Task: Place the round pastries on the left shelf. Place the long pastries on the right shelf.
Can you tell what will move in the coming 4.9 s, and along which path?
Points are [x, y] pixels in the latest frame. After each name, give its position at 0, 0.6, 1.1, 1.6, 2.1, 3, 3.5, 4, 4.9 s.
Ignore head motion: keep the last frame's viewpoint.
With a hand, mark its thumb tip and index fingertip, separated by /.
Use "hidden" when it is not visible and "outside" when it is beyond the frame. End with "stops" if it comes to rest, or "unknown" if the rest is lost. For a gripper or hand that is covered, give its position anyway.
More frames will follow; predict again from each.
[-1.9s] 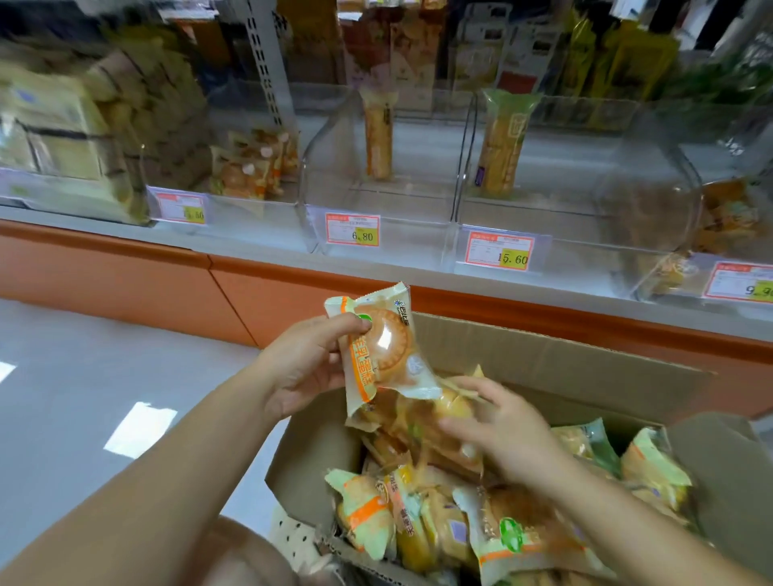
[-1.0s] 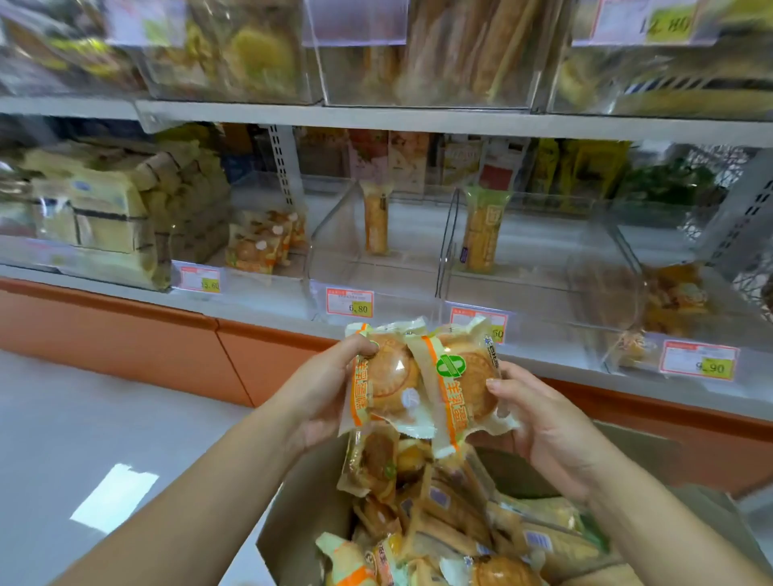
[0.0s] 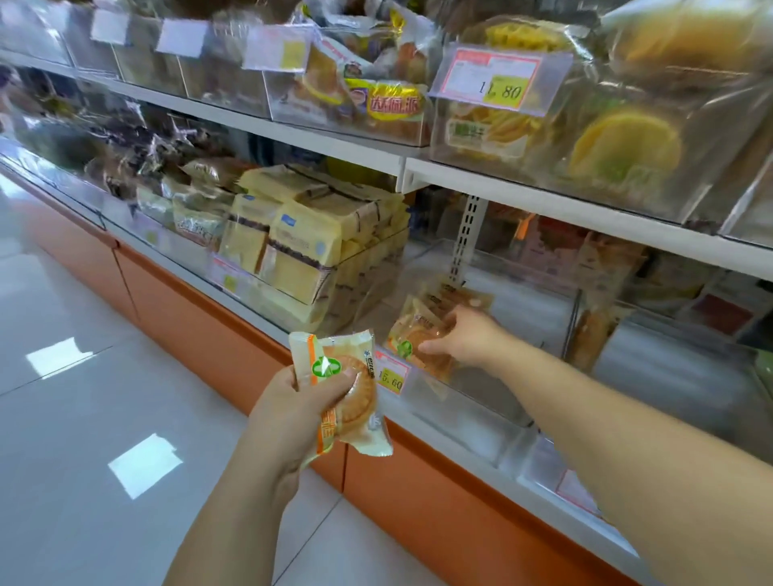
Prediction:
round pastry in cream and orange wrapper: [343, 395] [369, 396] [449, 333] [520, 307] [507, 335] [509, 336] [539, 372] stops
round pastry in cream and orange wrapper: [422, 338] [418, 345] [413, 350] [409, 356] stops
left hand: [354, 374]/[348, 373] [386, 381]/[371, 372] [425, 339]/[415, 325] [430, 386]/[413, 331] [429, 394]/[413, 332] [469, 404]/[445, 334] outside outside outside
right hand: [413, 345]/[437, 322] [413, 328]/[419, 315] [452, 348]/[454, 332] [527, 315]/[537, 306] [516, 336]/[531, 327] [495, 328]/[506, 294] outside outside outside

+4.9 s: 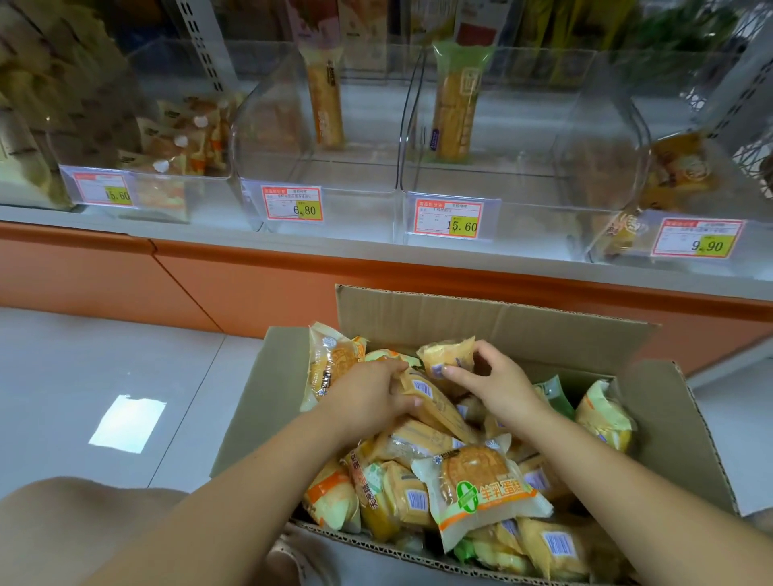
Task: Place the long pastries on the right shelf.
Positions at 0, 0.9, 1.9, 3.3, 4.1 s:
long yellow pastry in clear wrapper: [432, 405] [432, 388] [425, 354] [641, 189] [639, 138]
long yellow pastry in clear wrapper: [448, 361] [488, 391] [494, 371] [726, 225] [731, 197]
left hand: [421, 393]/[410, 354] [429, 312]/[422, 350] [444, 351]/[438, 347] [673, 227]/[623, 218] [635, 178]/[625, 161]
right hand: [443, 367]/[450, 357] [471, 398]/[441, 384] [498, 366]/[475, 351] [754, 218]/[728, 189] [726, 205]/[748, 176]

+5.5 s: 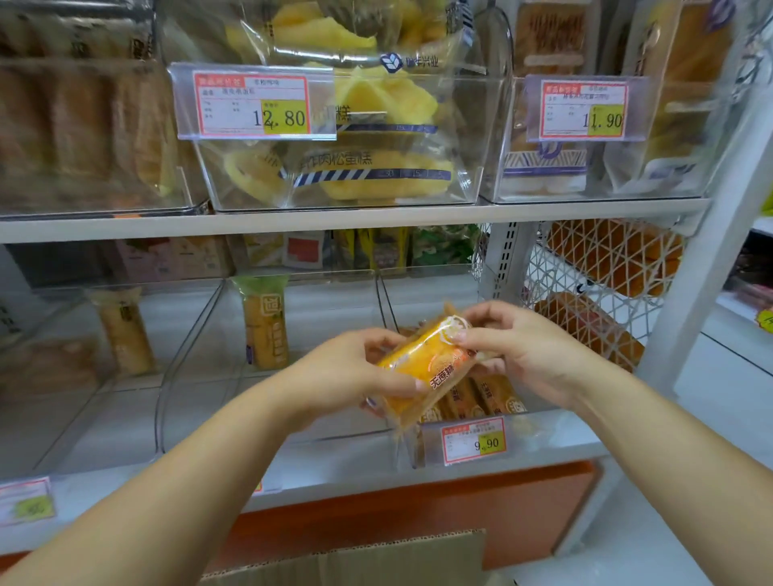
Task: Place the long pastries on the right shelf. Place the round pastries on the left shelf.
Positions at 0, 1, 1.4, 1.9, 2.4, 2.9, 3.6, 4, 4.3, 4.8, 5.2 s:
long yellow pastry in clear wrapper: [426, 366] [407, 332] [409, 334] hidden hidden hidden hidden hidden hidden hidden hidden
left hand: [424, 379]/[418, 343] [414, 342]/[386, 311] [421, 352]/[390, 317] outside outside outside outside outside outside outside outside
right hand: [452, 352]/[450, 320] [400, 350]/[400, 314] [422, 332]/[425, 302] outside outside outside outside outside outside outside outside

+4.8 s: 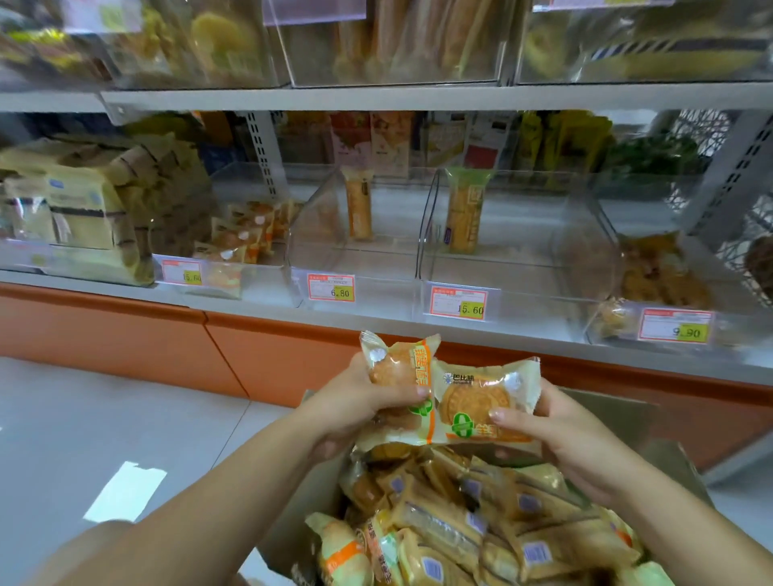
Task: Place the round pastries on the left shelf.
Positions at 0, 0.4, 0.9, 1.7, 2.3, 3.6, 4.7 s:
round pastry in cream and orange wrapper: [400, 387] [378, 378] [322, 358] [180, 272] [199, 275] [230, 201] [272, 247]
round pastry in cream and orange wrapper: [483, 405] [456, 393] [403, 362] [246, 186] [287, 230] stops
left hand: [424, 399]/[410, 372] [401, 386]/[381, 357] [324, 351]/[334, 340] [195, 263]/[191, 266] [210, 269]/[209, 268] [222, 253]/[186, 224] [297, 313]/[292, 277]
right hand: [494, 423]/[484, 382] [463, 414]/[463, 366] [405, 363]/[417, 339] [251, 190]/[260, 166] [303, 234]/[310, 226] [244, 213]/[242, 188] [324, 256]/[309, 243]

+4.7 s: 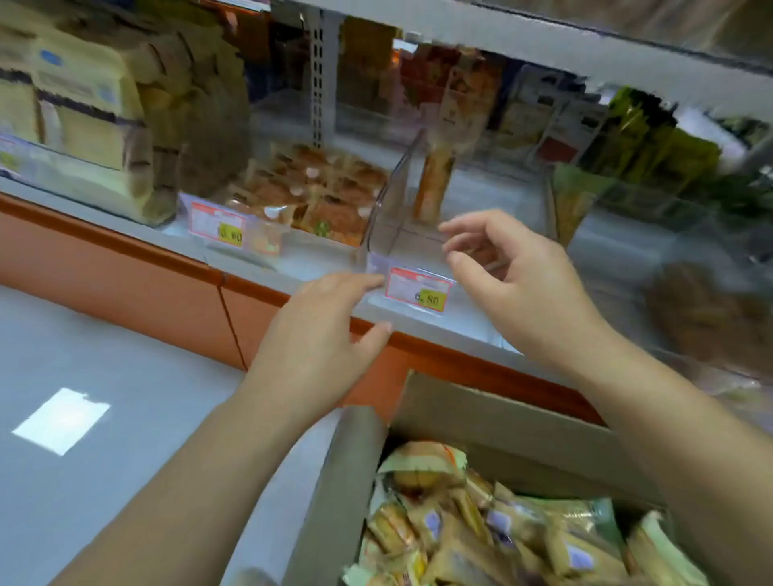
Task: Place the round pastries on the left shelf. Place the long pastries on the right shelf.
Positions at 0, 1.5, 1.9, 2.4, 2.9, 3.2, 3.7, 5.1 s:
round pastry in cream and orange wrapper: [424, 468] [479, 456] [412, 306] [317, 229] [323, 247] stops
long yellow pastry in clear wrapper: [465, 553] [465, 553] [465, 553] [465, 553] [465, 553] [465, 553] [455, 550] [420, 445]
left hand: [390, 323]/[386, 271] [482, 475]/[493, 419] [356, 264]/[339, 227] [276, 258]/[246, 198] [294, 261]/[266, 200] [420, 407]/[417, 360] outside/[455, 506] [447, 436]/[423, 410]
right hand: [452, 258]/[437, 237] [517, 475]/[529, 394] [411, 309]/[402, 240] [322, 234]/[341, 217] [330, 173]/[332, 144] [476, 365]/[467, 334] outside/[467, 518] [520, 503]/[500, 489]

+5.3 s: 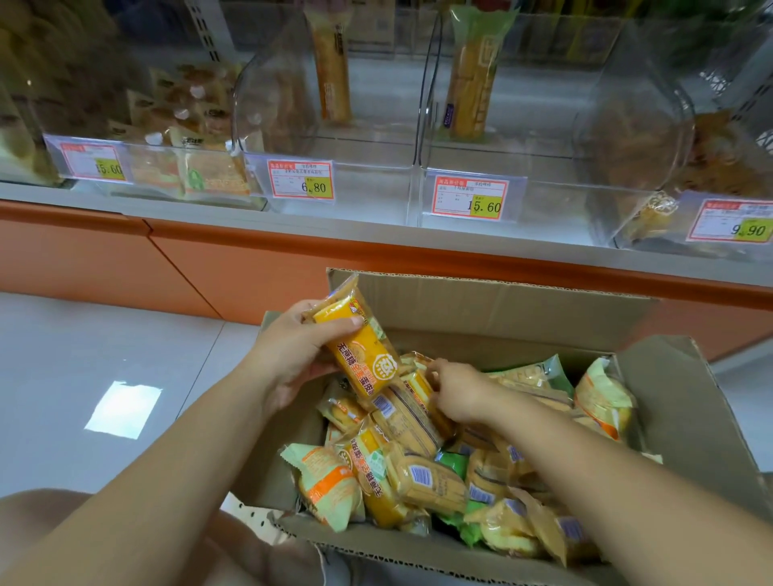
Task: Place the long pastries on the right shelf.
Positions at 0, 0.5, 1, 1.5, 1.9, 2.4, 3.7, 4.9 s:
long yellow pastry in clear wrapper: [356, 341] [365, 359] [431, 359] [594, 277] [670, 119] [637, 104] outside [715, 112]
long yellow pastry in clear wrapper: [423, 377] [445, 358] [501, 348] [761, 241] outside [738, 90] hidden outside
left hand: [360, 322]/[347, 307] [374, 334]/[366, 329] [449, 325]/[441, 327] [611, 222]/[604, 228] [704, 38]/[669, 73] [642, 51]/[619, 66] outside/[736, 17] [706, 141]/[715, 115]
right hand: [425, 394]/[426, 371] [450, 356]/[443, 341] [494, 337]/[473, 319] [689, 235]/[643, 212] outside [695, 103]/[689, 129] outside [772, 136]/[755, 125]

